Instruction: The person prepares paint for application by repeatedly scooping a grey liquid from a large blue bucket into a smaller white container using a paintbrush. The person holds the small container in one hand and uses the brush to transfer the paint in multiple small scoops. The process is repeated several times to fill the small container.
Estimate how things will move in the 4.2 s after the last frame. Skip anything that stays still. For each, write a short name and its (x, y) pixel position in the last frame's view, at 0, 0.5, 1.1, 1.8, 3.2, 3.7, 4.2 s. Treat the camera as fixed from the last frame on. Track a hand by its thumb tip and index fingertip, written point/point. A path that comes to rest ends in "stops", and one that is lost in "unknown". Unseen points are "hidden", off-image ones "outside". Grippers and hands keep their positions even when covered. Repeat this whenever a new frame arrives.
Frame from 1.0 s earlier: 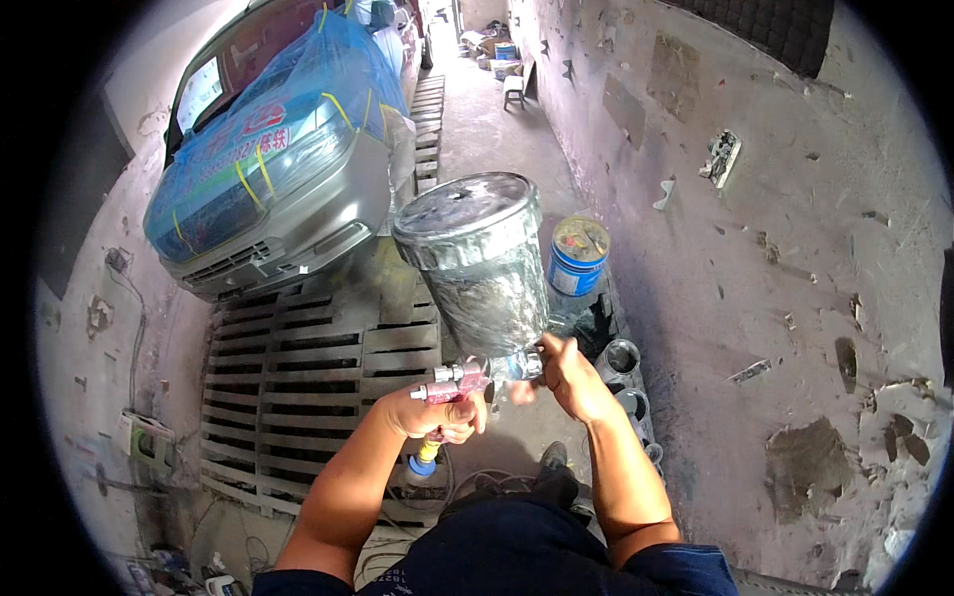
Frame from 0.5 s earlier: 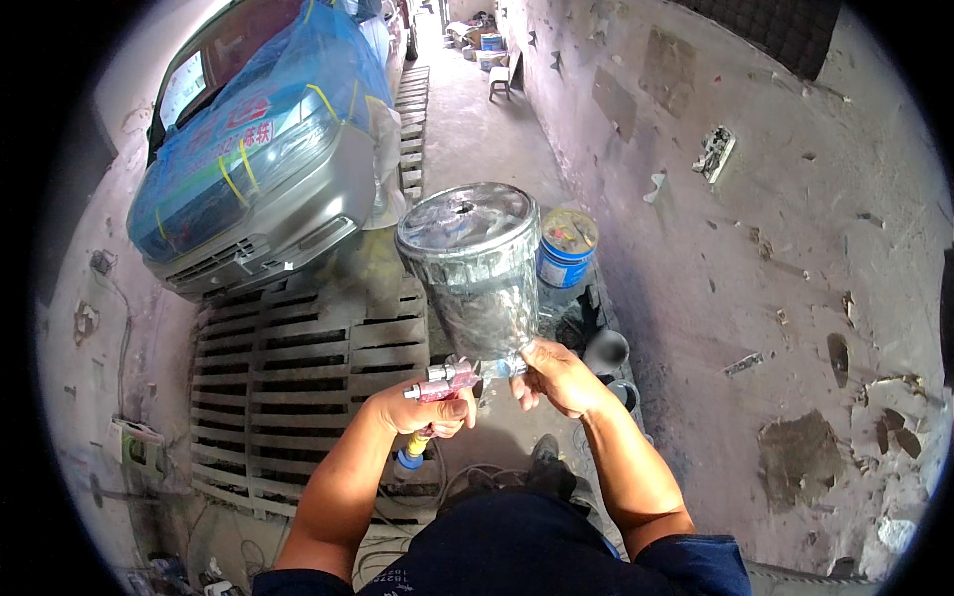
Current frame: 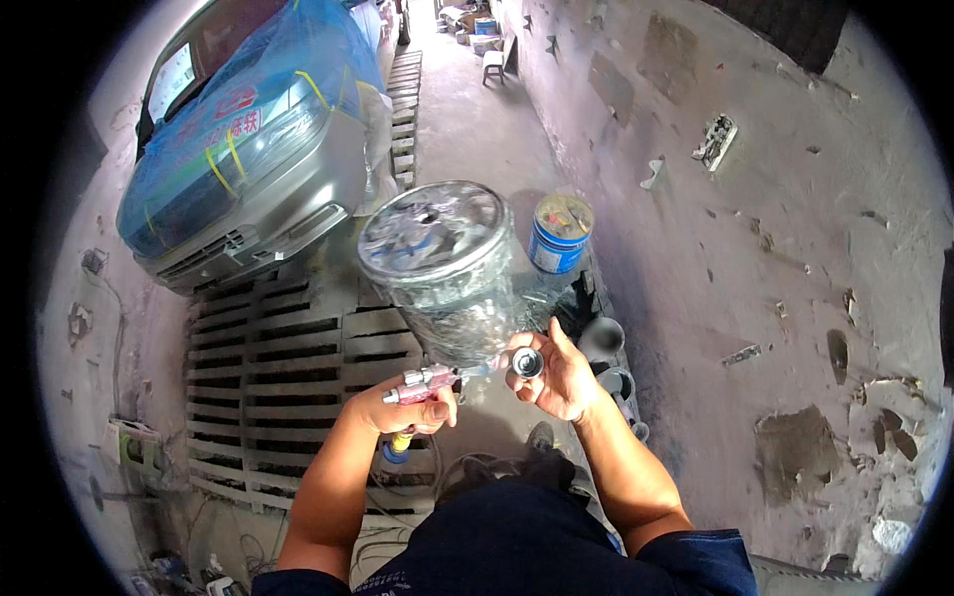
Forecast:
red spray gun with paint cup: (455, 343) (437, 385) (482, 384) (480, 425) (489, 401) (489, 398) (499, 402)
round paint-stained cup lid: (434, 231) (447, 302) (550, 368) (542, 421) (563, 345) (543, 381) (553, 385)
grey air hose: (435, 469) (450, 460) (430, 477) (383, 452) stops
left hand: (444, 412)/(446, 424) (446, 436)/(440, 436) (463, 426)/(454, 423) (444, 453)/(445, 445) (472, 436)/(456, 434) (475, 434)/(463, 426) (479, 437)/(468, 432)
right hand: (559, 316)/(511, 344) (565, 334)/(522, 345) (561, 379)/(575, 341) (561, 461)/(541, 377) (555, 384)/(601, 303) (548, 426)/(545, 338) (572, 433)/(532, 362)

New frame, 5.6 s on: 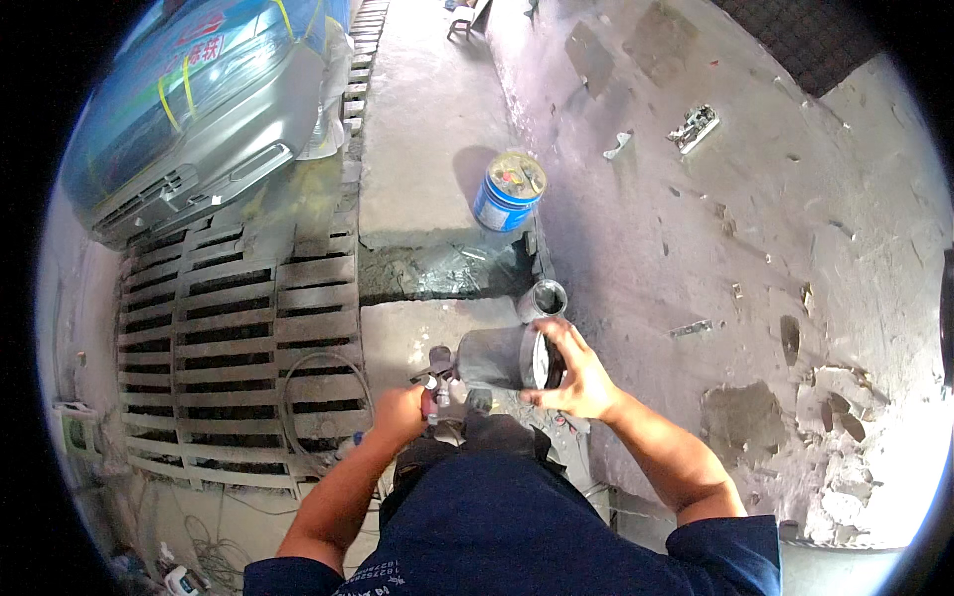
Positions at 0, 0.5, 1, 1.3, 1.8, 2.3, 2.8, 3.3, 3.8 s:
red spray gun with paint cup: (462, 367) (463, 352) (423, 337) (292, 346) (149, 594) hidden hidden hidden hidden
round paint-stained cup lid: (543, 358) (545, 342) (492, 312) (243, 275) hidden hidden hidden hidden hidden
grey air hose: (320, 417) (321, 413) (321, 422) (374, 465) (358, 546) outside outside outside outside
left hand: (429, 402)/(424, 404) (435, 390)/(426, 388) (413, 380)/(407, 377) (336, 353)/(338, 370) (172, 550)/(191, 550) unknown
right hand: (529, 400)/(537, 324) (528, 361)/(557, 304) (589, 277)/(544, 277) (537, 262)/(470, 292) (359, 412)/(380, 421) (276, 594)/(258, 581) outside outside outside

